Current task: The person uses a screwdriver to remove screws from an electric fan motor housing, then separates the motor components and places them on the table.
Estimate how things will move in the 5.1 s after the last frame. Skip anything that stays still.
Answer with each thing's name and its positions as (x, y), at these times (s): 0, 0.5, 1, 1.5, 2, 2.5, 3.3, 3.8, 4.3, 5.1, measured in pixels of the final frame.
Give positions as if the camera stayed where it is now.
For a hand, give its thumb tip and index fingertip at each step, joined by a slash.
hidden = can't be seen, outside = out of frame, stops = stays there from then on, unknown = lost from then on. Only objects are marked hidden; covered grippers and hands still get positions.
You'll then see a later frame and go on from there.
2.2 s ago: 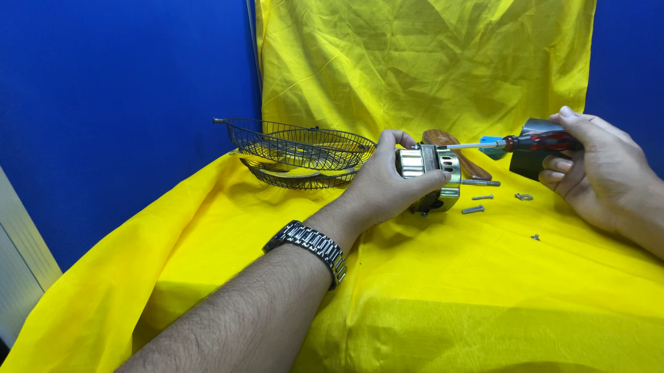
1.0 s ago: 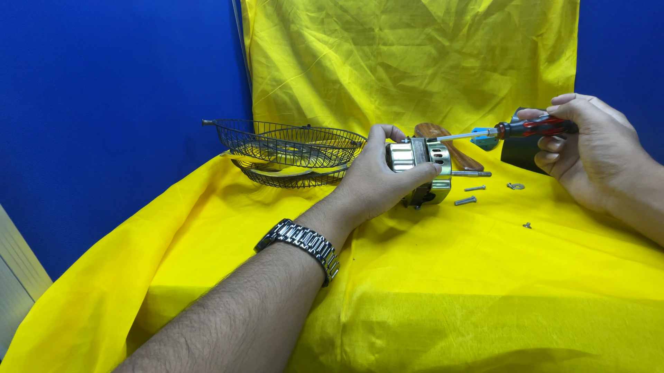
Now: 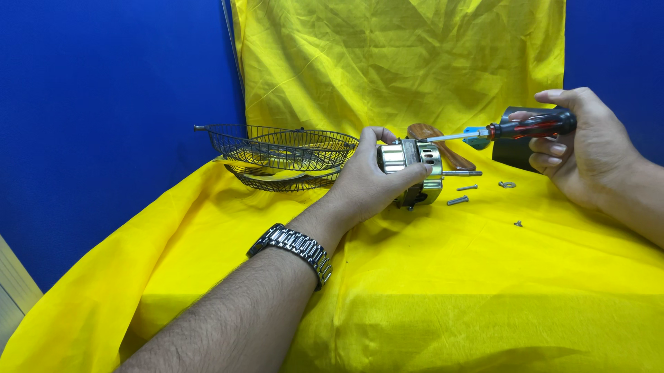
right hand: (556, 100)/(544, 100) (553, 103)/(550, 97) (556, 96)/(543, 102) (550, 113)/(544, 99) (551, 99)/(542, 99) (547, 106)/(546, 100) (545, 111)/(547, 97) (550, 104)/(546, 97) (552, 97)/(550, 98) (550, 113)/(543, 94)

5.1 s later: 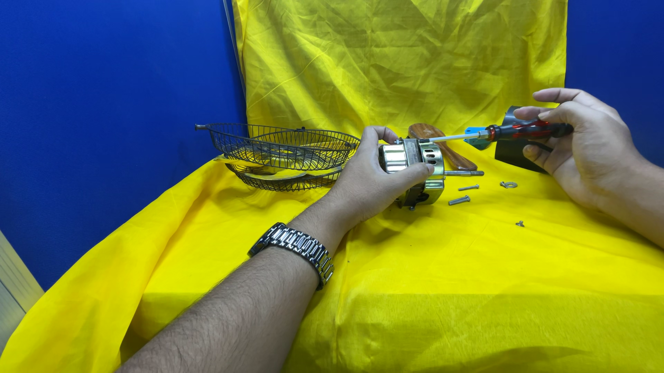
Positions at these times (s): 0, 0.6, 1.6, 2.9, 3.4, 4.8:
right hand: (549, 113)/(542, 94) (555, 114)/(549, 95) (544, 113)/(542, 101) (547, 112)/(546, 95) (555, 107)/(546, 95) (549, 100)/(534, 105)

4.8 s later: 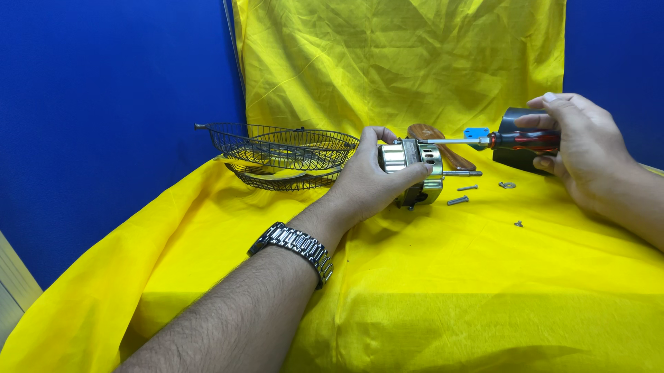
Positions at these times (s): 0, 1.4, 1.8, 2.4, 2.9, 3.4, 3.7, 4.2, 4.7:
screwdriver with red and black handle: (501, 140) (500, 136) (499, 137) (500, 137) (499, 136) (494, 127) (497, 133) (499, 141) (496, 134)
right hand: (549, 100)/(535, 105) (554, 88)/(535, 104) (549, 97)/(531, 101) (540, 113)/(545, 94) (553, 121)/(548, 93) (536, 122)/(550, 84) (544, 106)/(537, 90) (544, 104)/(526, 114) (528, 117)/(537, 99)

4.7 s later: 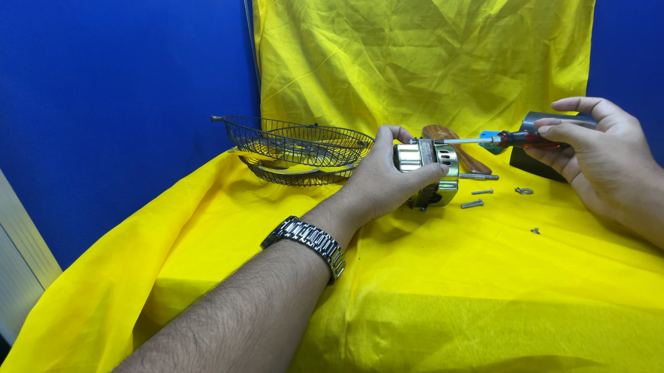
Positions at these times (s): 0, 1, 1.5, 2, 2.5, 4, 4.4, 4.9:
right hand: (550, 122)/(560, 105) (563, 119)/(552, 111) (556, 121)/(555, 111) (546, 130)/(555, 105) (563, 114)/(554, 104) (550, 127)/(553, 105) (556, 114)/(553, 108) (574, 106)/(542, 125)

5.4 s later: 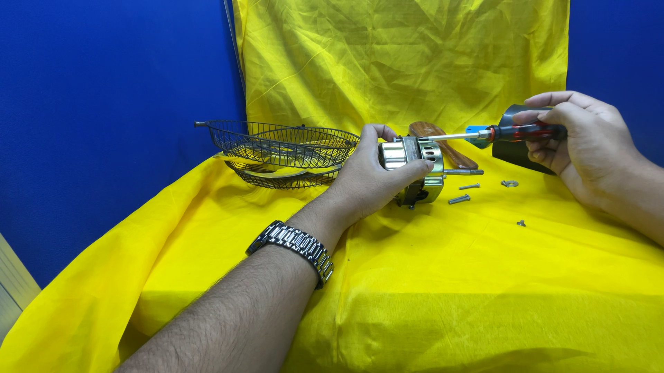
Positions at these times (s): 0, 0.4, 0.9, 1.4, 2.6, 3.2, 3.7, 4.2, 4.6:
right hand: (546, 116)/(533, 104) (550, 101)/(528, 114) (545, 117)/(533, 100) (548, 101)/(528, 111) (540, 109)/(528, 116) (543, 111)/(526, 107) (527, 123)/(529, 99) (536, 113)/(528, 105) (541, 112)/(532, 102)

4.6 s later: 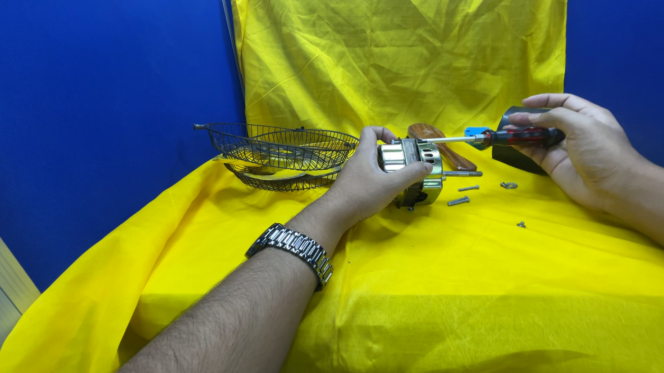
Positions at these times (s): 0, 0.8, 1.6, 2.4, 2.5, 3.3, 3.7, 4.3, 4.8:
left hand: (427, 168)/(395, 141) (427, 168)/(395, 140) (427, 169)/(394, 141) (426, 167)/(393, 140) (426, 168)/(393, 140) (392, 137)/(390, 143) (394, 139)/(387, 146) (386, 139)/(379, 148) (384, 140)/(380, 146)
right hand: (539, 114)/(530, 103) (524, 125)/(526, 102) (546, 110)/(528, 107) (531, 113)/(529, 103) (532, 114)/(526, 107) (538, 117)/(527, 113) (534, 115)/(527, 120) (528, 122)/(525, 122) (522, 123)/(518, 119)

